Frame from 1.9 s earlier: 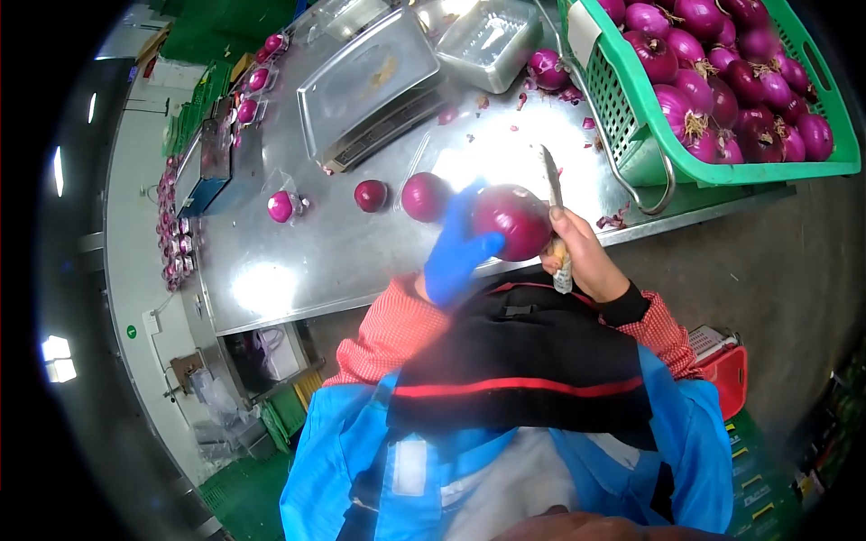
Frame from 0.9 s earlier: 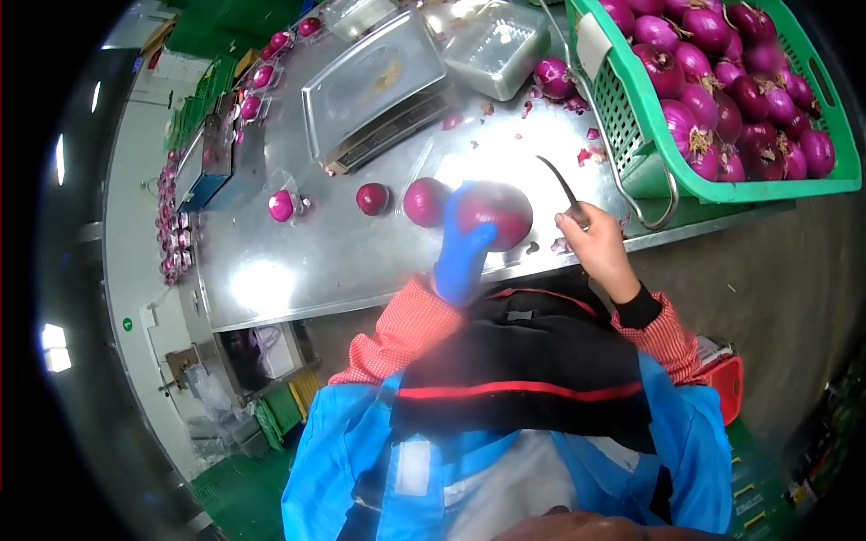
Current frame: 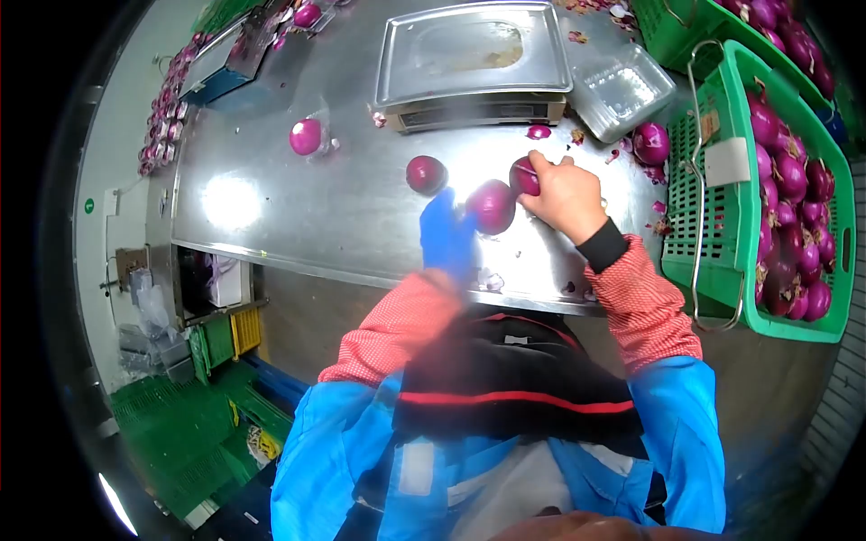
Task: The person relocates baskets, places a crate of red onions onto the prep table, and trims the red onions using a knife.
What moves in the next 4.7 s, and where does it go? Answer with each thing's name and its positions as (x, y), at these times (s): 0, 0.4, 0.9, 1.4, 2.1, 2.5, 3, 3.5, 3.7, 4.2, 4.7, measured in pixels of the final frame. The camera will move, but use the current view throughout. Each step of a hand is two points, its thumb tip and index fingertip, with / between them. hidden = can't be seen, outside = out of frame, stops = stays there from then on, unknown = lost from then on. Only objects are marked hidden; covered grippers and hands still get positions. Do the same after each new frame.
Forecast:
curved knife: (580, 214) (554, 168) (420, 216) (463, 218) (461, 192) (466, 179) (527, 194) (600, 259) (604, 263) (595, 265) (638, 305)
large dark red onion: (530, 177) (521, 182) (378, 214) (304, 164) (316, 96) (300, 51) (306, 49) stops
peeled red onion: (490, 207) (490, 207) (349, 243) (296, 201) (288, 119) (278, 73) (293, 74) stops
clear plastic tray: (503, 212) (501, 203) (369, 238) (307, 189) (319, 114) (301, 62) stops
peeled onion in small clear tray: (307, 137) (307, 137) (307, 137) (307, 137) (307, 137) (284, 45) stops
clear plastic tray: hidden hidden hidden hidden hidden hidden (619, 65) (636, 84) (630, 90) (541, 178) (515, 176)
left hand: (478, 213)/(458, 187) (463, 200)/(464, 195) (326, 234)/(333, 233) (282, 203)/(273, 200) (314, 126)/(306, 108) (314, 69)/(295, 55) (587, 59)/(584, 47) (645, 126)/(630, 107) (649, 116)/(633, 104) (593, 219)/(618, 184) (746, 217)/(756, 212)
right hand: (530, 195)/(542, 164) (553, 189)/(554, 181) (427, 240)/(424, 229) (458, 237)/(458, 235) (457, 211)/(457, 213) (458, 199)/(459, 201) (506, 210)/(505, 211) (581, 269)/(576, 270) (587, 274)/(582, 275) (582, 277)/(580, 276) (625, 312)/(619, 311)

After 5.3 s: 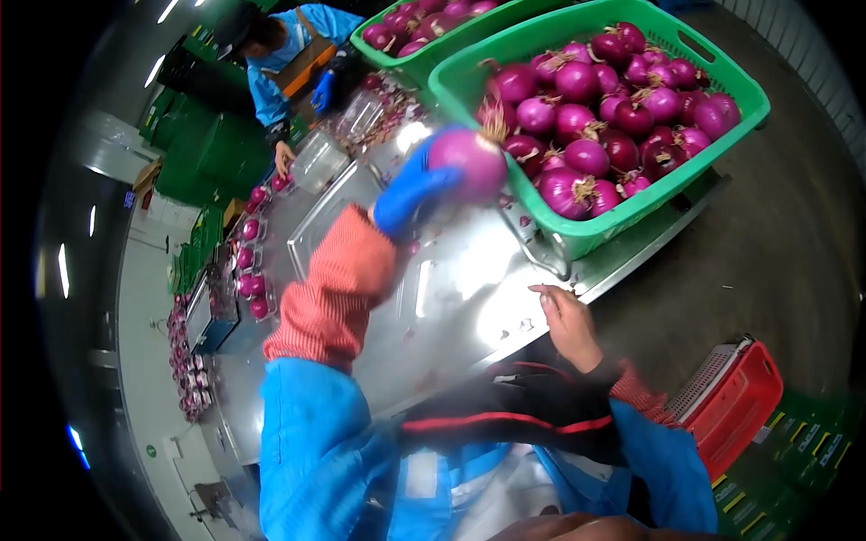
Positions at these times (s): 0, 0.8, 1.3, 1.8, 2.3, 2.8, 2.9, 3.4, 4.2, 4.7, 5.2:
curved knife: (530, 296) (499, 283) (479, 303) (459, 321) (491, 288) (473, 280) (473, 278) (505, 292) (476, 316) (479, 318) (510, 281)
large purple onion: (467, 166) (410, 306) (442, 305) (445, 328) (456, 304) (444, 316) (444, 317) (452, 326) (427, 304) (438, 309) (449, 314)
left hand: (461, 169)/(468, 131) (395, 316)/(406, 265) (440, 328)/(428, 274) (439, 344)/(442, 299) (437, 334)/(431, 280) (428, 319)/(438, 286) (428, 319)/(443, 290) (440, 336)/(448, 298) (413, 303)/(428, 292) (428, 308)/(440, 296) (445, 309)/(449, 294)
right hand: (545, 300)/(536, 289) (505, 297)/(500, 276) (473, 300)/(465, 307) (490, 318)/(478, 307) (477, 298)/(474, 294) (458, 304)/(466, 280) (456, 307)/(460, 288) (478, 314)/(481, 315) (491, 323)/(487, 311) (504, 315)/(490, 292) (503, 295)/(499, 292)

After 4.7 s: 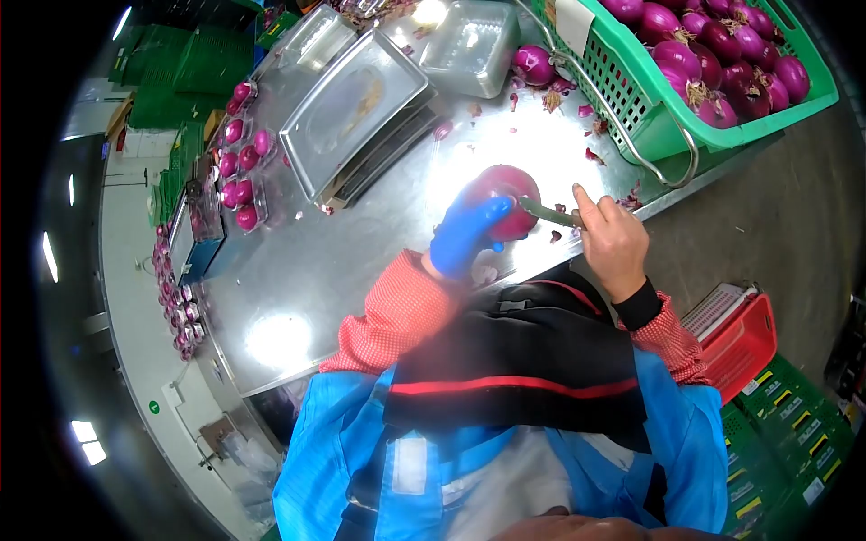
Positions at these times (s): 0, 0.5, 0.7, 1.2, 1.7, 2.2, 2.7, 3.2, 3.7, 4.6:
curved knife: (558, 216) (579, 176) (570, 180) (558, 221) (563, 224) (568, 207) (545, 197) (557, 212) (551, 202) (541, 190)
large purple onion: (505, 202) (513, 209) (505, 201) (503, 195) (513, 203) (527, 207) (509, 199) (506, 220) (502, 190) (499, 195)
left hand: (504, 198)/(508, 185) (518, 202)/(514, 183) (513, 201)/(513, 177) (498, 186)/(509, 174) (509, 193)/(521, 176) (531, 200)/(543, 186) (510, 188)/(517, 171) (509, 208)/(518, 203) (506, 200)/(506, 166) (504, 201)/(492, 178)
right hand: (587, 217)/(579, 186) (572, 192)/(562, 188) (572, 199)/(564, 188) (586, 224)/(574, 191) (590, 219)/(582, 189) (587, 209)/(581, 179) (543, 208)/(547, 224) (549, 212)/(551, 183) (576, 214)/(574, 188) (554, 212)/(552, 198)

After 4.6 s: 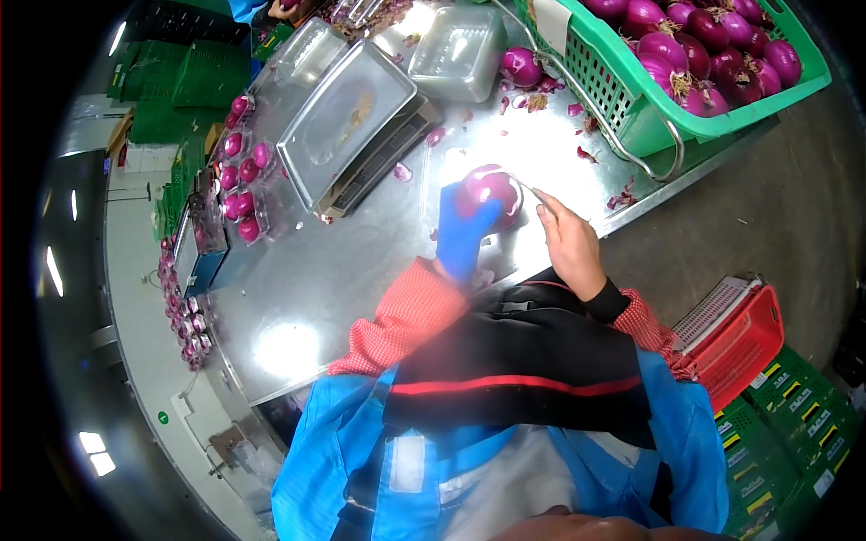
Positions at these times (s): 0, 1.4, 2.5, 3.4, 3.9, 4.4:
curved knife: (530, 191) hidden (551, 247) (582, 176) (544, 222) (584, 184)
large purple onion: (489, 197) (508, 198) (501, 228) (505, 229) (494, 200) (502, 210)
left hand: (493, 204)/(481, 181) (497, 191)/(521, 189) (499, 224)/(522, 210) (515, 225)/(511, 196) (494, 202)/(499, 172) (510, 220)/(489, 176)
right hand: (544, 212)/(542, 198) (553, 239)/(564, 228) (578, 261)/(580, 241) (570, 212)/(567, 202) (566, 239)/(566, 206) (570, 216)/(568, 206)

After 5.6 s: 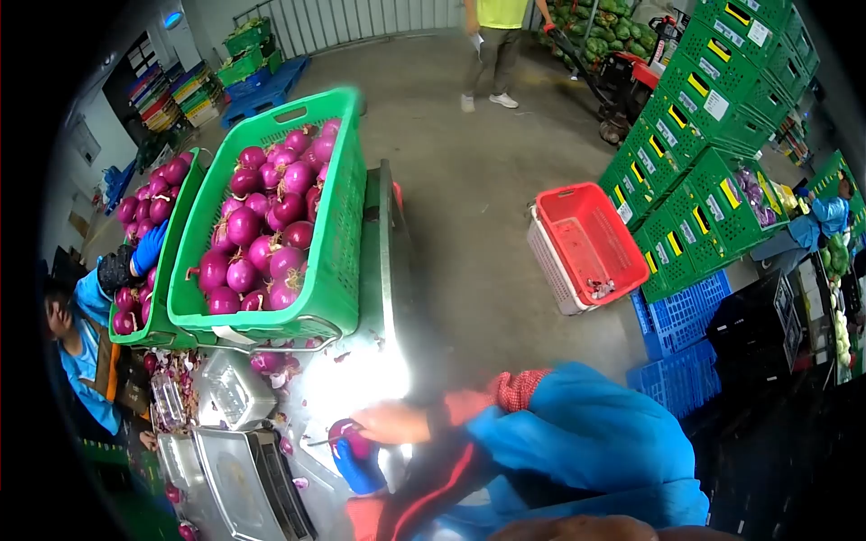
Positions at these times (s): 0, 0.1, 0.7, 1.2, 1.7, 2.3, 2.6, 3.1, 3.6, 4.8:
curved knife: (325, 441) (326, 448) (359, 419) (355, 425) (351, 410) (349, 419) (350, 421) (352, 424) (351, 415) (334, 396)
large purple onion: (350, 440) (353, 442) (307, 460) (296, 460) (306, 448) (318, 448) (325, 449) (308, 454) (312, 454) (319, 454)
left hand: (339, 442)/(346, 424) (341, 443)/(345, 427) (313, 449)/(315, 428) (307, 447)/(318, 431) (320, 437)/(315, 429) (326, 440)/(322, 432) (342, 441)/(327, 429) (323, 446)/(315, 430) (328, 444)/(319, 433) (354, 455)/(315, 427)
right hand: (360, 428)/(357, 418) (365, 424)/(358, 414) (377, 411)/(360, 407) (373, 408)/(345, 402) (361, 408)/(347, 397) (355, 418)/(340, 407) (355, 407)/(345, 397) (366, 415)/(362, 407) (365, 410)/(347, 401) (345, 406)/(348, 397)

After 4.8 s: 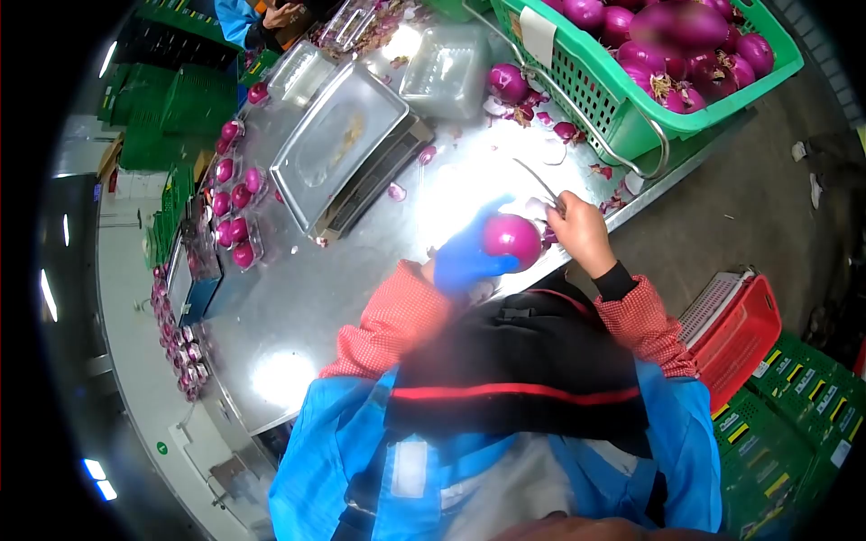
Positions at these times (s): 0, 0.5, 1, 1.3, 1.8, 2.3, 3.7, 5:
curved knife: (547, 188) (537, 226) (549, 207) (538, 240) (559, 188) (585, 210) (551, 229) (594, 192)
large purple onion: (511, 241) (509, 238) (511, 236) (516, 236) (517, 239) (502, 234) (452, 213) (452, 213)
left hand: (515, 264)/(508, 194) (501, 226)/(516, 207) (525, 259)/(508, 190) (533, 257)/(512, 200) (532, 273)/(514, 197) (508, 244)/(513, 211) (520, 50)/(521, 9) (559, 30)/(558, 14)
right hand: (545, 208)/(554, 204) (532, 230)/(532, 214) (531, 229)/(529, 203) (524, 240)/(531, 207) (545, 216)/(555, 205) (553, 244)/(557, 233) (550, 237)/(558, 227) (607, 212)/(602, 212)

